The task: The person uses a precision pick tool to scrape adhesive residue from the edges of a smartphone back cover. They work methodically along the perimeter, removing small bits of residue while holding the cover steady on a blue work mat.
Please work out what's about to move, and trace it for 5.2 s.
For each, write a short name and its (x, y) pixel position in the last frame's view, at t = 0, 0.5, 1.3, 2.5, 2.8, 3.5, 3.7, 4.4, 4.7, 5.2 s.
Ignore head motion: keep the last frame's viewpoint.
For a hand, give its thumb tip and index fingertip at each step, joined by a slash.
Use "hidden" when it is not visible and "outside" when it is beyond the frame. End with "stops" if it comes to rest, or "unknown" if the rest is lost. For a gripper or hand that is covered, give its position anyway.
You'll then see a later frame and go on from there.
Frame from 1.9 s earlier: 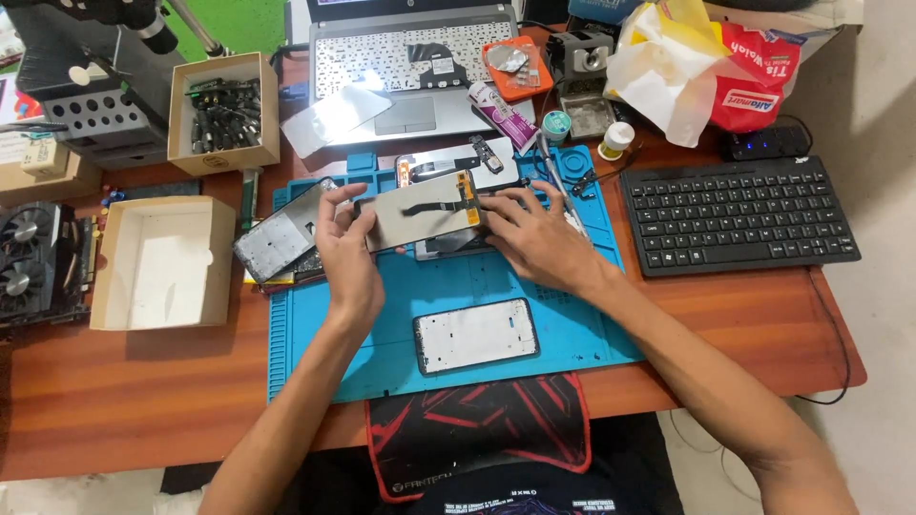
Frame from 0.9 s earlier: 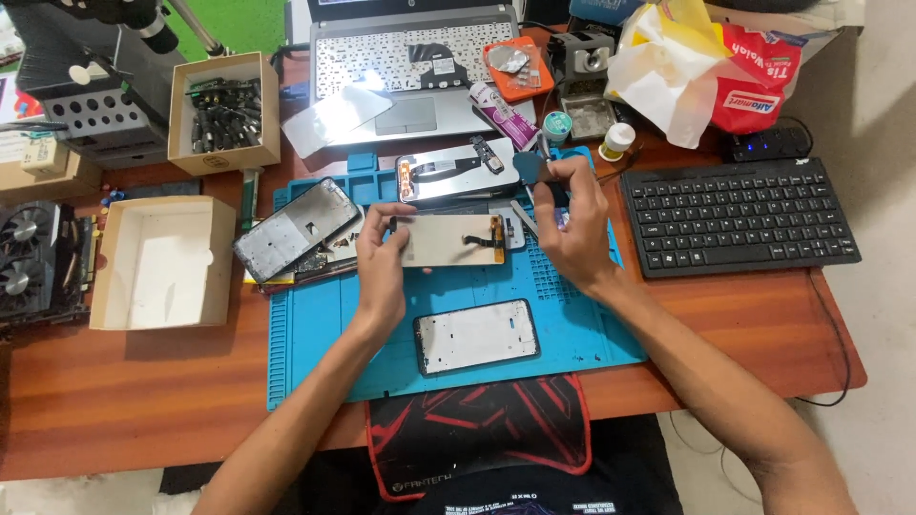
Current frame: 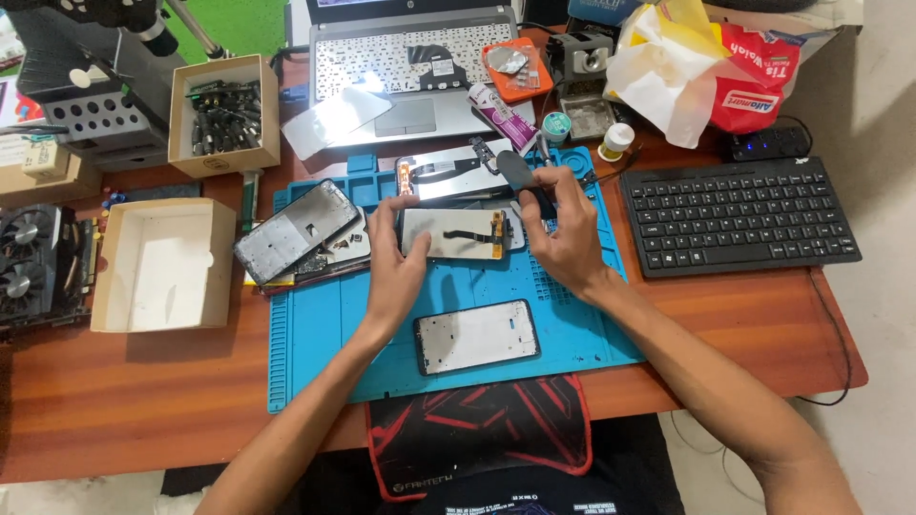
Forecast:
flat metal pry blade with dark and orange handle: (524, 180) (508, 193) (490, 229) (443, 215) stops
black-rimmed smartphone cover with silver inside: (477, 338) (477, 338) (483, 336) (483, 336) (494, 312) (472, 262) (461, 266) (461, 295) (461, 301) (466, 303)
silver precision pick tool: (547, 153) (547, 153) (547, 153) (547, 153) (547, 153) (547, 153) (547, 153) (547, 153) (561, 172) (618, 162)
left hand: (423, 238)/(418, 200) (508, 315)/(512, 294) (507, 366)/(528, 309) (510, 370)/(512, 315) (519, 352)/(521, 267) (474, 223)/(485, 216) (474, 234)/(469, 225) (472, 262)/(491, 245) (463, 251)/(485, 230) (477, 272)/(490, 232)
right hand: (531, 191)/(529, 189) (519, 192)/(512, 192) (484, 260)/(480, 216) (474, 222)/(463, 196) (546, 198)/(543, 175) (551, 217)/(547, 205) (555, 212)/(553, 199) (567, 191)/(566, 177) (566, 201)/(559, 181) (629, 166)/(598, 144)

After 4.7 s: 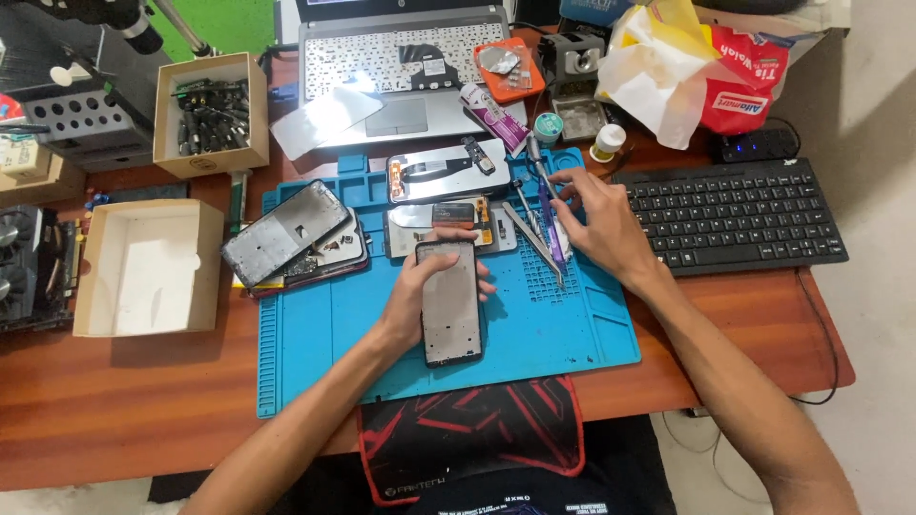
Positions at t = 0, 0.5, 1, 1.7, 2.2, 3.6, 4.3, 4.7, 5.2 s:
black-rimmed smartphone cover with silver inside: (449, 303) (456, 305) (470, 314) (463, 314) stops
silver precision pick tool: (544, 176) (602, 171) (621, 222) (596, 229) (583, 238) (565, 298) (569, 305) (556, 328) (558, 325)
left hand: (451, 253)/(474, 232) (466, 274)/(479, 234) (490, 288)/(507, 271) (461, 259)/(475, 227) (414, 294)/(482, 298) (440, 325)/(444, 307) (432, 328)/(455, 310) (434, 332)/(456, 309) (435, 328)/(462, 303)
right hand: (555, 202)/(548, 181) (617, 167)/(587, 145) (603, 194)/(592, 206) (574, 202)/(551, 209) (555, 207)/(542, 201) (507, 280)/(506, 276) (506, 290)/(505, 282) (498, 315)/(498, 311) (499, 310)/(502, 310)

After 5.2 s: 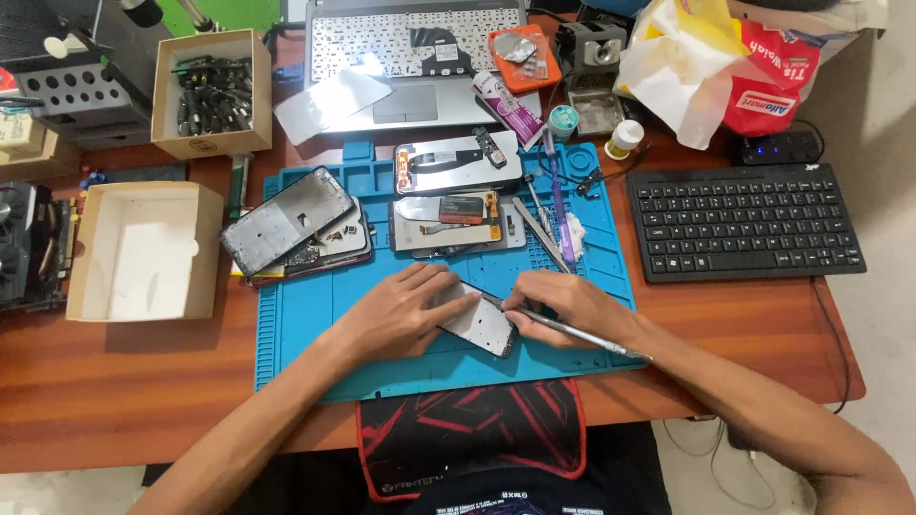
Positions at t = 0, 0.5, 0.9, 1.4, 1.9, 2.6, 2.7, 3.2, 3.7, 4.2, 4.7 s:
silver precision pick tool: (570, 330) (569, 315) (568, 311) (569, 306) (578, 302) (579, 313) (578, 317) (578, 321) (570, 320) (570, 329) (578, 337)
left hand: (440, 325)/(470, 301) (441, 324)/(459, 304) (442, 325)/(461, 302) (439, 326)/(462, 303) (437, 326)/(462, 304) (440, 325)/(463, 303) (440, 324)/(463, 304) (438, 323)/(462, 306) (436, 325)/(461, 306) (447, 347)/(458, 307) (450, 349)/(460, 307)
right hand: (509, 311)/(512, 312) (509, 299)/(504, 291) (511, 295)/(509, 284) (512, 296)/(507, 288) (518, 292)/(516, 289) (520, 304)/(522, 303) (521, 309)/(524, 305) (521, 310)/(526, 313) (515, 310)/(520, 311) (512, 326)/(518, 320) (524, 321)/(534, 326)

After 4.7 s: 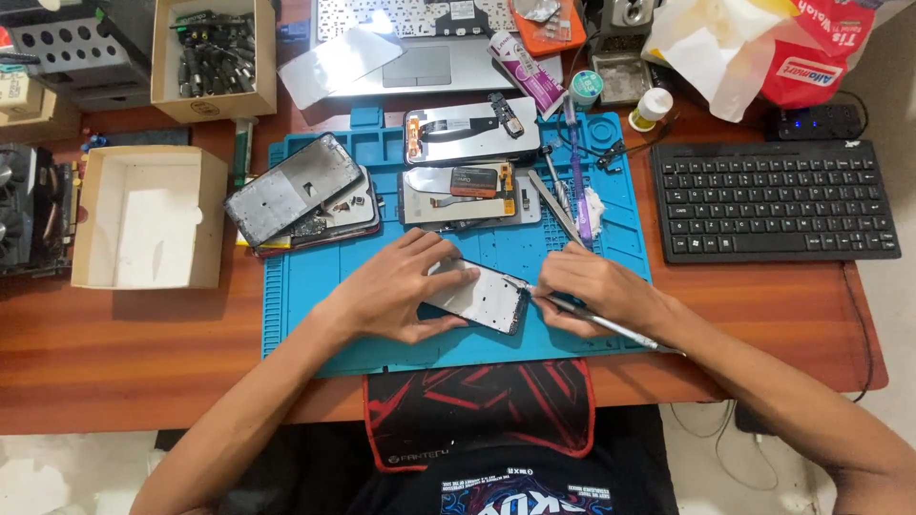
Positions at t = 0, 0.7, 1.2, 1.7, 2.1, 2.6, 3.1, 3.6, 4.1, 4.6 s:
silver precision pick tool: (594, 318) (602, 316) (585, 310) (582, 306) (591, 306) (599, 292) (589, 296) (589, 287) (577, 286) (577, 289)
right hand: (537, 299)/(548, 304) (536, 290)/(552, 300) (524, 289)/(537, 293) (517, 284)/(536, 294) (521, 285)/(530, 290) (539, 281)/(539, 281) (527, 288)/(537, 288) (528, 281)/(537, 285) (514, 277)/(524, 282) (518, 279)/(529, 285)

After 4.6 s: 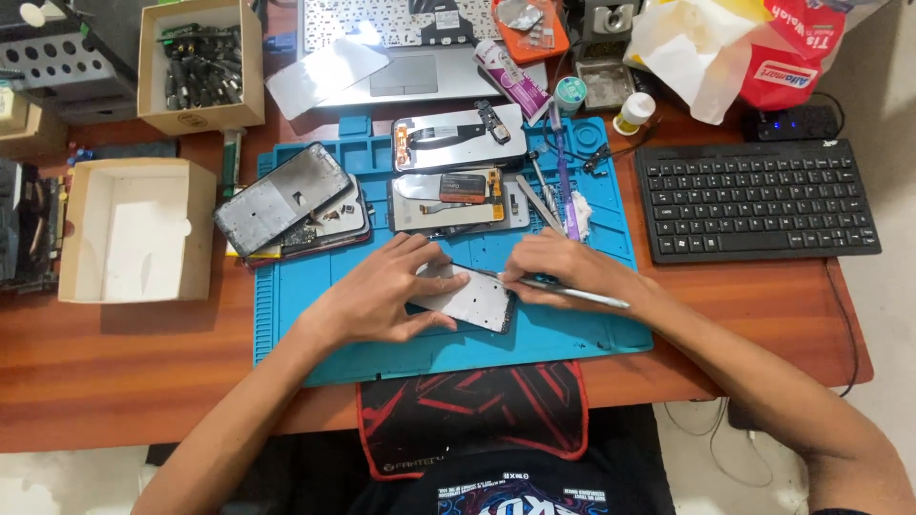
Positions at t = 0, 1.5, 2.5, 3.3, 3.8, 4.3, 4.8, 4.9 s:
silver precision pick tool: (567, 292) (582, 306) (577, 318) stops
right hand: (508, 284)/(519, 289) (521, 300)/(531, 300) (519, 289)/(541, 299) (513, 294)/(528, 298) (518, 296)/(527, 299) (522, 291)/(534, 298) (521, 293)/(534, 298) (514, 293)/(526, 296)

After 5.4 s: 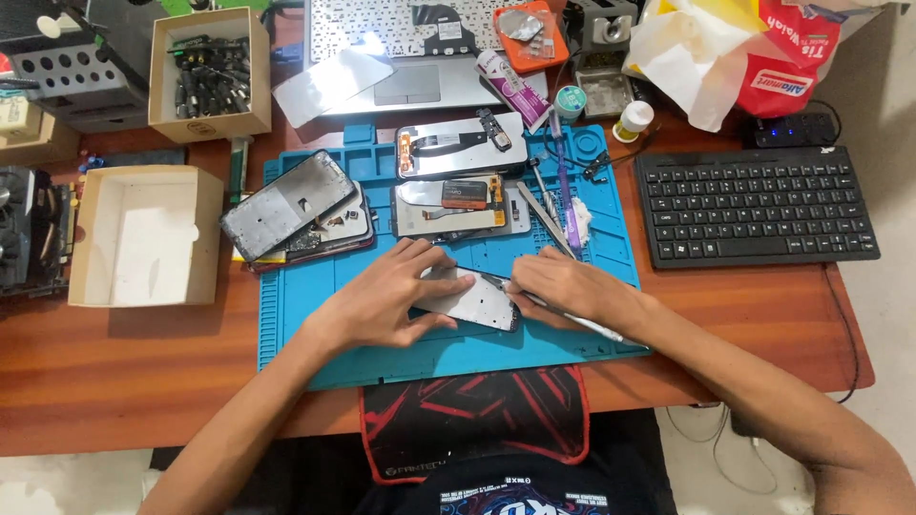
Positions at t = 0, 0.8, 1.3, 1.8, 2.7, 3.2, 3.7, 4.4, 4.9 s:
right hand: (511, 300)/(531, 301) (500, 296)/(517, 293) (506, 292)/(521, 295) (516, 294)/(536, 300) (512, 288)/(536, 298) (522, 299)/(542, 303) (511, 299)/(526, 303) (502, 298)/(519, 301) (495, 299)/(510, 299)

